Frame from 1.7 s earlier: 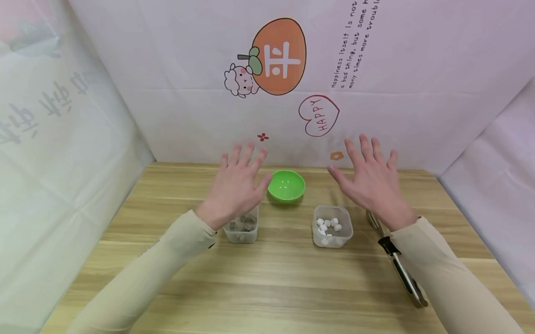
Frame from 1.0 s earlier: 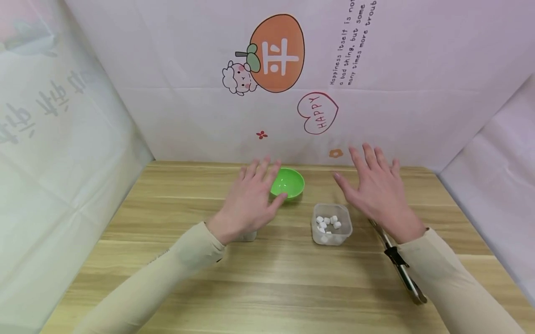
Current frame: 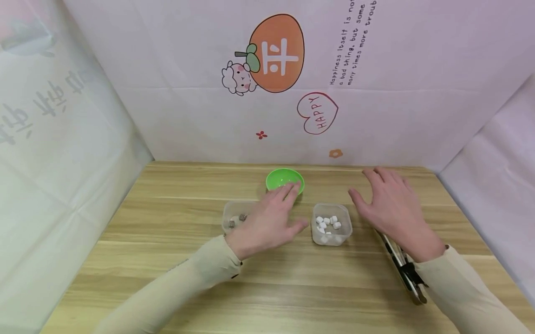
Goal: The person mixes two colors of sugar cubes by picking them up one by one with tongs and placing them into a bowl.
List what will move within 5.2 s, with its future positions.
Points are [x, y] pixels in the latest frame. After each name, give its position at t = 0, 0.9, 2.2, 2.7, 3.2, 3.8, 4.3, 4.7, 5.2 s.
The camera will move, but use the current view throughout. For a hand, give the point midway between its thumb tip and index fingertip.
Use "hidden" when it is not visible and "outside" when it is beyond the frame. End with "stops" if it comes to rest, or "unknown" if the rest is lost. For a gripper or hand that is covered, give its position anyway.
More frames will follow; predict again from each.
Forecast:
metal tongs with dark grips: [397, 254] [397, 254] [399, 252] [396, 251] [396, 251] [396, 229] [407, 213] [417, 206] [417, 201]
left hand: [309, 203] [322, 218] [330, 225] stops
right hand: [363, 182] [379, 206] [401, 245] [400, 246] [404, 262] [417, 239] [426, 211] [432, 202] [430, 190]

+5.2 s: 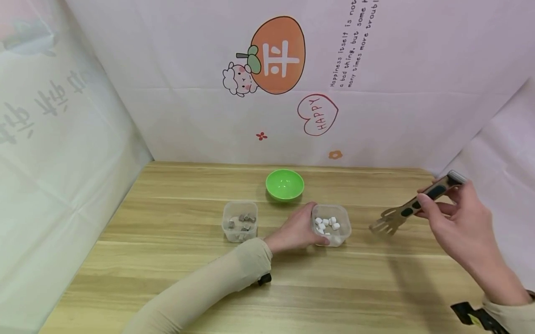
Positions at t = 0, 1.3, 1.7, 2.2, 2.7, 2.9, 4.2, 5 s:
metal tongs with dark grips: [417, 203] [417, 198] [422, 196] [421, 196] [415, 194] [411, 192] [404, 189] [393, 188]
clear plastic tub of white sugar cubes: [332, 225] [331, 225] [331, 225] [331, 225] [331, 225] [331, 225] [327, 226] [320, 227]
right hand: [429, 192] [420, 194] [427, 188] [417, 196] [411, 193] [409, 192] [404, 187] [392, 187]

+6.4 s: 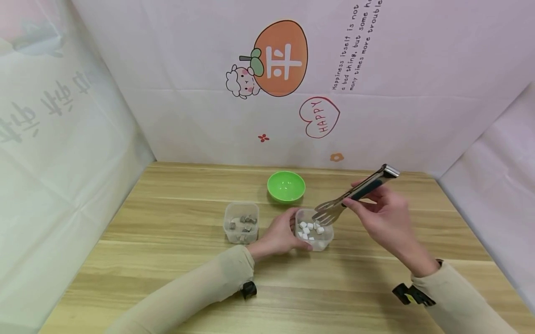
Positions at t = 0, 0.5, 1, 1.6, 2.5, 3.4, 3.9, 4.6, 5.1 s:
metal tongs with dark grips: [354, 194] [339, 200] [333, 201] [329, 201] [344, 186] [315, 161] [306, 162] [306, 161] [325, 160]
right hand: [353, 195] [338, 202] [332, 204] [330, 204] [344, 185] [317, 160] [308, 159] [306, 158] [324, 159]

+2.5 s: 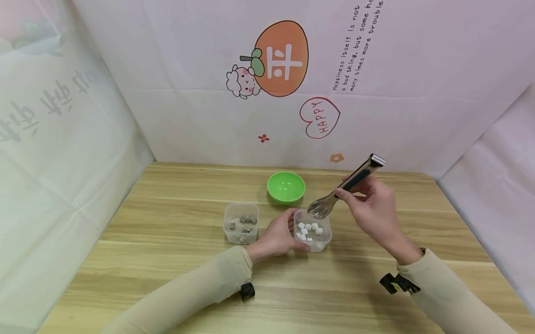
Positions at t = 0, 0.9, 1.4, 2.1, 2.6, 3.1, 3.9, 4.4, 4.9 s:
metal tongs with dark grips: [344, 186] [316, 162] [307, 162] [306, 161] [326, 160] [345, 170] [340, 199] [333, 204] [326, 203]
right hand: [345, 185] [317, 160] [308, 160] [307, 159] [324, 159] [343, 169] [339, 200] [334, 207] [327, 207]

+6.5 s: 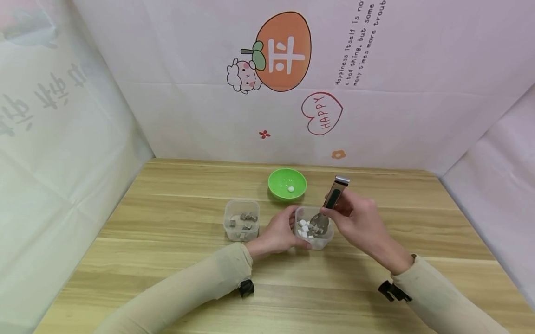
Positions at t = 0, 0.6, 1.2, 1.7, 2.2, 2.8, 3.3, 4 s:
metal tongs with dark grips: [329, 204] [331, 203] [330, 203] [334, 200] [331, 203] [335, 201] [342, 180] [316, 161]
right hand: [330, 207] [330, 208] [331, 207] [333, 203] [332, 207] [335, 205] [341, 181] [318, 160]

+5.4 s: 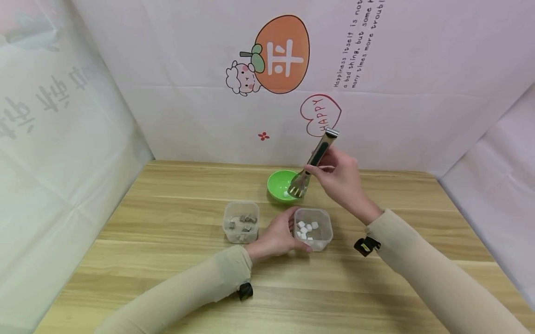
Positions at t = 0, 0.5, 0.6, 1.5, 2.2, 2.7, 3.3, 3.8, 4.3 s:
metal tongs with dark grips: [313, 164] [333, 170] [338, 172] [340, 198] [329, 202] stops
right hand: [315, 162] [334, 168] [338, 170] [341, 201] [330, 207] stops

